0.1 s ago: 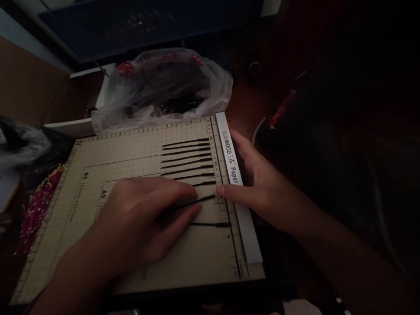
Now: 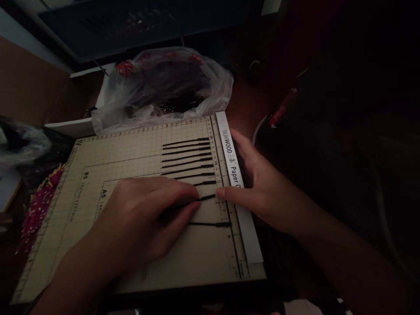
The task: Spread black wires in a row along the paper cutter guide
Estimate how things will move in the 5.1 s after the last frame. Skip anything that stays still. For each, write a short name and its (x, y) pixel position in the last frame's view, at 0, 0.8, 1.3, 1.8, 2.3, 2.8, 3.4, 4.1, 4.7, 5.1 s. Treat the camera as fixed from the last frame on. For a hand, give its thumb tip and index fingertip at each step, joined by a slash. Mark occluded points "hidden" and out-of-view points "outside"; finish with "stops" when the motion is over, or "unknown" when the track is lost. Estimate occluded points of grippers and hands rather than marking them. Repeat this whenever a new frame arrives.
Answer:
black wire with sleeved end: (199, 224) (199, 224) (199, 224) (199, 224) (199, 224) (199, 224) (202, 229) (201, 235) stops
left hand: (196, 201)/(196, 202) (195, 195)/(196, 200) (196, 195)/(198, 199) (198, 196)/(199, 199) (198, 196)/(198, 195) (198, 197)/(198, 197) (207, 227)/(211, 235) (210, 234)/(210, 243) (216, 238)/(213, 244) (207, 232)/(206, 251)
right hand: (215, 188)/(219, 127) (219, 191)/(218, 125) (214, 190)/(219, 126) (221, 184)/(217, 126) (224, 171)/(219, 127) (223, 169)/(220, 126) stops

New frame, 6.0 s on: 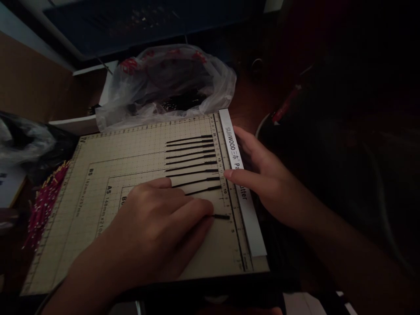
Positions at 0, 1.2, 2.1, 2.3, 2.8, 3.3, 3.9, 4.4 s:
black wire with sleeved end: (200, 214) (196, 202) (194, 204) stops
left hand: (206, 216)/(209, 222) (201, 202)/(201, 203) stops
right hand: (224, 168)/(219, 127) (220, 195)/(222, 121) (226, 192)/(223, 122) (225, 191)/(222, 122) (226, 191)/(223, 122) (222, 193)/(222, 122) (228, 187)/(221, 121) unknown

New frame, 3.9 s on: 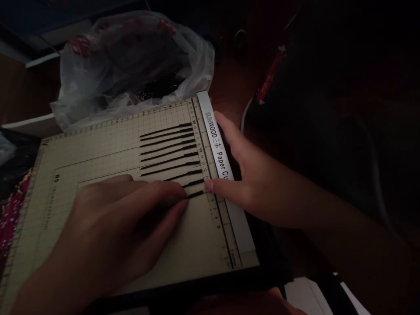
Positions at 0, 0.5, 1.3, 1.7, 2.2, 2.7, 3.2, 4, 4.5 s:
left hand: (176, 204)/(182, 197) (178, 202)/(182, 198) (179, 201)/(183, 199) (180, 198)/(178, 197) (76, 193)/(90, 188) (109, 120)/(122, 135) (118, 126)/(128, 142) (121, 135)/(130, 148) (118, 133)/(130, 147)

